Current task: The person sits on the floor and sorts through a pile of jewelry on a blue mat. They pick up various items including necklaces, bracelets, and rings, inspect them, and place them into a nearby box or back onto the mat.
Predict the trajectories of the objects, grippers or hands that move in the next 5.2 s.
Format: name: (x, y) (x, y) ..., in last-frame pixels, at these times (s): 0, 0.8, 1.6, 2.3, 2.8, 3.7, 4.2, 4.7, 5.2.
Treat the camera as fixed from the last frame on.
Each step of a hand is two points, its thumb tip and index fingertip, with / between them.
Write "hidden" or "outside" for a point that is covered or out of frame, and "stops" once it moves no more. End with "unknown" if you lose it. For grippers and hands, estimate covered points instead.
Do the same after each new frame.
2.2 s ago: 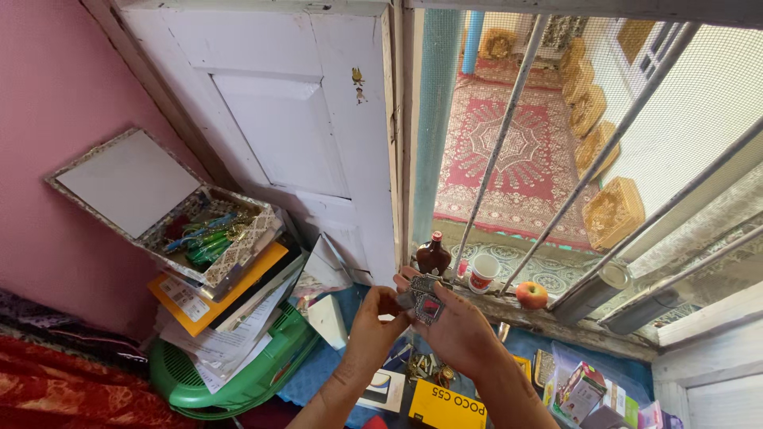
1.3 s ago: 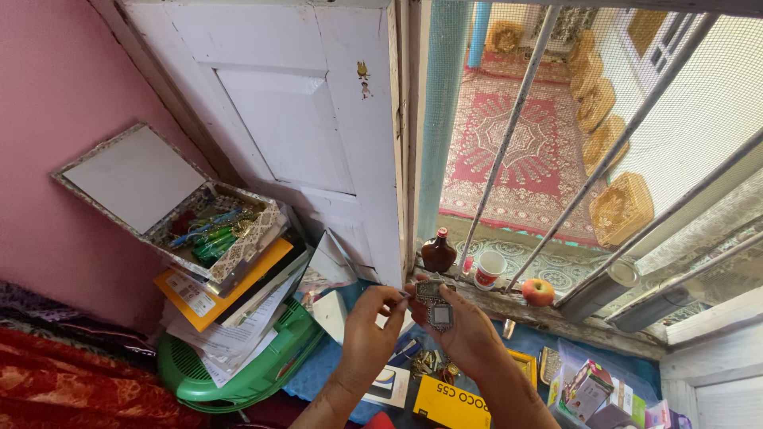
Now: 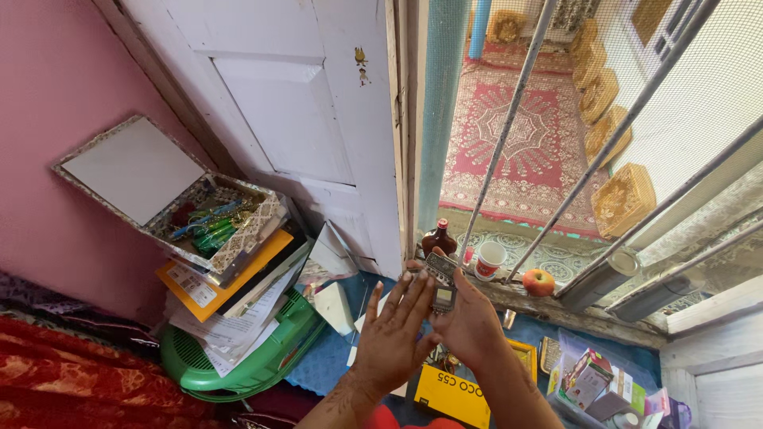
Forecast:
silver necklace with square pendants: (442, 281) (450, 275) (455, 275) (450, 265) (450, 269) (453, 271) (457, 282) (459, 283) (452, 284)
left hand: (440, 333)/(426, 280) (440, 319)/(430, 266) (443, 313)/(432, 264) (466, 352)/(462, 297) (463, 349)/(457, 295) (458, 350)/(457, 300) (446, 321)/(440, 272) stops
right hand: (461, 270)/(436, 256) (469, 258)/(444, 243) (474, 262)/(446, 251) (476, 265)/(443, 261) (474, 267)/(442, 255) (478, 270)/(445, 258) (477, 269)/(448, 255) (479, 278)/(453, 261) (471, 271)/(442, 257)

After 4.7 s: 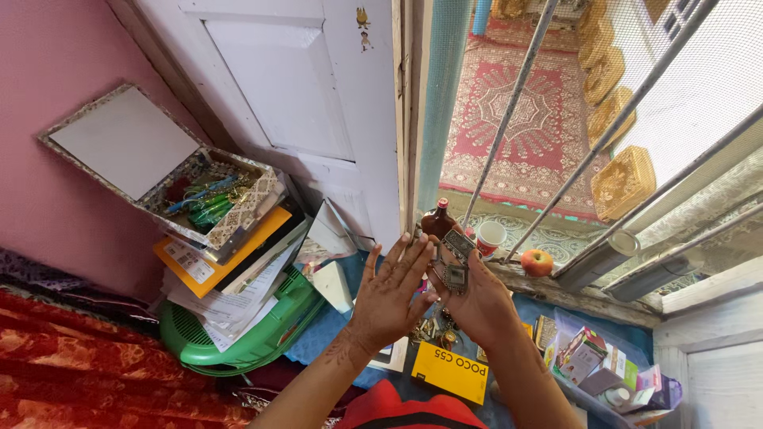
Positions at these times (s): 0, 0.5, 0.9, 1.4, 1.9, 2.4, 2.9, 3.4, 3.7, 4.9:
silver necklace with square pendants: (457, 259) (450, 259) (448, 249) (446, 247) (446, 250) (444, 254) (439, 265) (433, 259) (430, 265) (409, 269)
left hand: (438, 294)/(431, 246) (440, 298)/(434, 250) (451, 317)/(447, 269) (447, 314)/(448, 272) (442, 311)/(444, 275) (435, 318)/(431, 273) (438, 295)/(434, 250) (436, 294)/(437, 254) (435, 294)/(434, 253) (411, 264)/(406, 263)
right hand: (476, 253)/(451, 237) (469, 246)/(439, 233) (471, 248)/(438, 237) (470, 252)/(439, 239) (467, 250)/(444, 230) (467, 251)/(441, 236) (455, 257)/(431, 237) (449, 264)/(423, 249) (449, 261)/(423, 248) (443, 275)/(418, 270)

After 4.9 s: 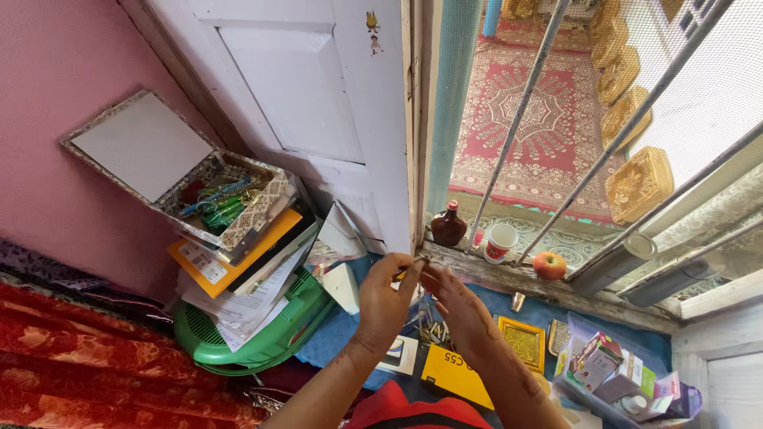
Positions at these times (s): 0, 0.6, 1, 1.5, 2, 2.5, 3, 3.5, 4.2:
silver necklace with square pendants: (417, 272) (450, 271) (446, 261) (453, 273) (455, 273) (453, 266) (455, 272) (449, 280) (456, 274)
left hand: (419, 266)/(414, 265) (441, 307)/(432, 256) (448, 310)/(445, 264) (450, 317)/(441, 267) (442, 324)/(434, 276) (454, 346)/(456, 299) (437, 325)/(432, 282) (421, 274)/(414, 264) (442, 317)/(432, 268)
right hand: (452, 278)/(426, 273) (460, 256)/(435, 233) (458, 259)/(430, 239) (453, 326)/(468, 308) (442, 285)/(429, 255) (438, 292)/(429, 249) (440, 285)/(433, 249) (461, 264)/(434, 242) (478, 260)/(447, 233)

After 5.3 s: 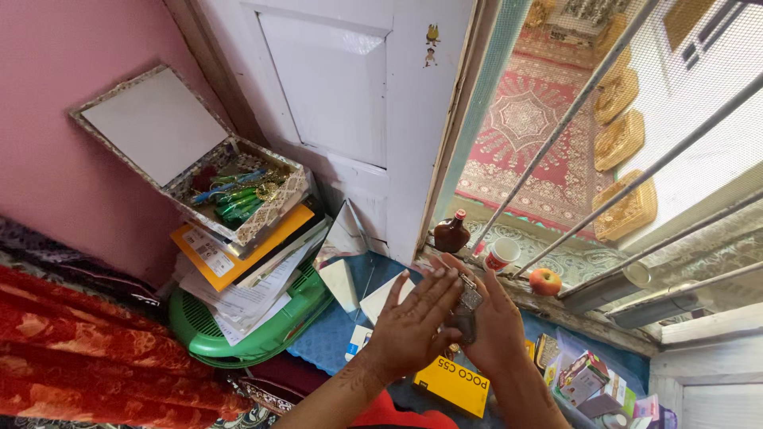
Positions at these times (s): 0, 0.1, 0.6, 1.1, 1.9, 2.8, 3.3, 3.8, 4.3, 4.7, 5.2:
silver necklace with square pendants: (466, 299) (461, 293) (430, 298) (485, 234) (583, 222) (464, 264) (453, 275) (476, 266) (479, 281) (477, 282) (470, 253)
left hand: (459, 335)/(459, 283) (454, 329)/(450, 277) (411, 267)/(422, 243) (444, 235)/(448, 254) (450, 233)/(452, 251) (461, 241)/(464, 251) (462, 239)/(470, 250) (457, 239)/(459, 254) (457, 255)/(462, 257) (464, 256)/(459, 249) (466, 248)/(462, 233)
right hand: (490, 269)/(445, 258) (485, 264)/(440, 254) (432, 283)/(417, 293) (495, 216)/(472, 218) (608, 205)/(590, 199) (488, 262)/(476, 249) (456, 268)/(443, 265) (504, 254)/(488, 268) (512, 243)/(495, 261) (497, 250)/(486, 253) (479, 254)/(479, 245)

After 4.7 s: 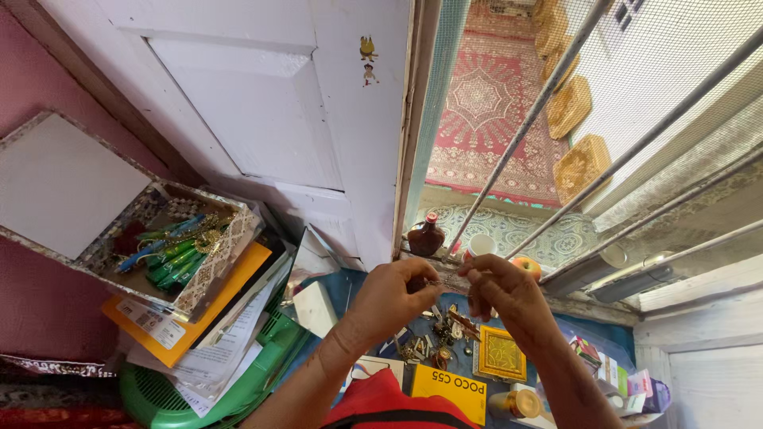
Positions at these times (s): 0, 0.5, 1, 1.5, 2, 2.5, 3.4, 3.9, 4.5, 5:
silver necklace with square pendants: (459, 317) (447, 290) (452, 295) (463, 291) (470, 312) (463, 305) (450, 302) (444, 300) (443, 297) (444, 292)
left hand: (440, 293)/(433, 282) (442, 289)/(435, 274) (447, 292)/(445, 270) (458, 301)/(456, 281) (450, 291)/(450, 289) (448, 276)/(459, 267) (423, 248)/(427, 239) (417, 225)/(419, 216) (432, 224)/(434, 216) (433, 220)/(434, 212)
right hand: (474, 276)/(463, 278) (456, 285)/(455, 272) (455, 291)/(452, 283) (477, 269)/(468, 267) (507, 266)/(502, 263) (485, 291)/(481, 273) (472, 292)/(473, 283) (475, 283)/(465, 281) (454, 272)/(445, 274) (469, 259)/(444, 268)

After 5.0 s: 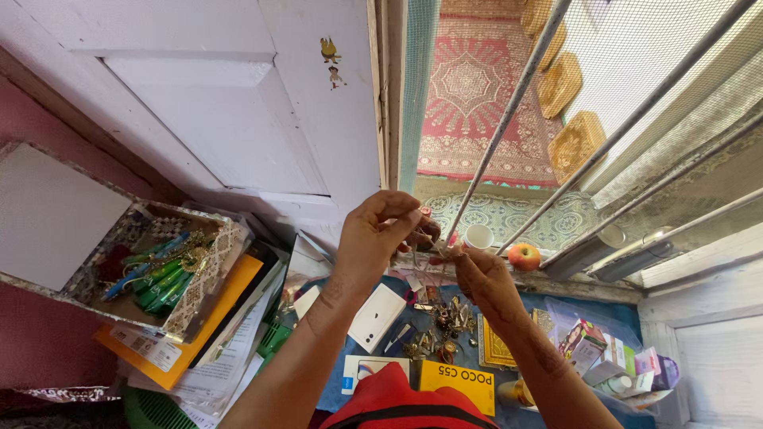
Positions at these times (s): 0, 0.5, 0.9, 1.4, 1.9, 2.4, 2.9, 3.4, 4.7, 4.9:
silver necklace with square pendants: (434, 286) (433, 283) (445, 289) (485, 302) (483, 330) (484, 306) (421, 316) hidden (435, 287) (414, 291)
left hand: (415, 214)/(416, 205) (381, 194)/(381, 188) (366, 183)/(365, 177) (411, 243)/(414, 239) (422, 272)/(423, 268) (481, 317)/(483, 313) (423, 283)/(434, 299) (471, 278)/(470, 259) (386, 270)/(414, 258) (392, 268)/(409, 258)
right hand: (457, 249)/(434, 261) (490, 241)/(457, 269) (497, 246)/(462, 270) (505, 245)/(480, 271) (504, 244)/(480, 275) (494, 233)/(472, 249) (606, 229)/(604, 221) (475, 268)/(437, 257) (441, 245)/(404, 241) (422, 247)/(388, 255)

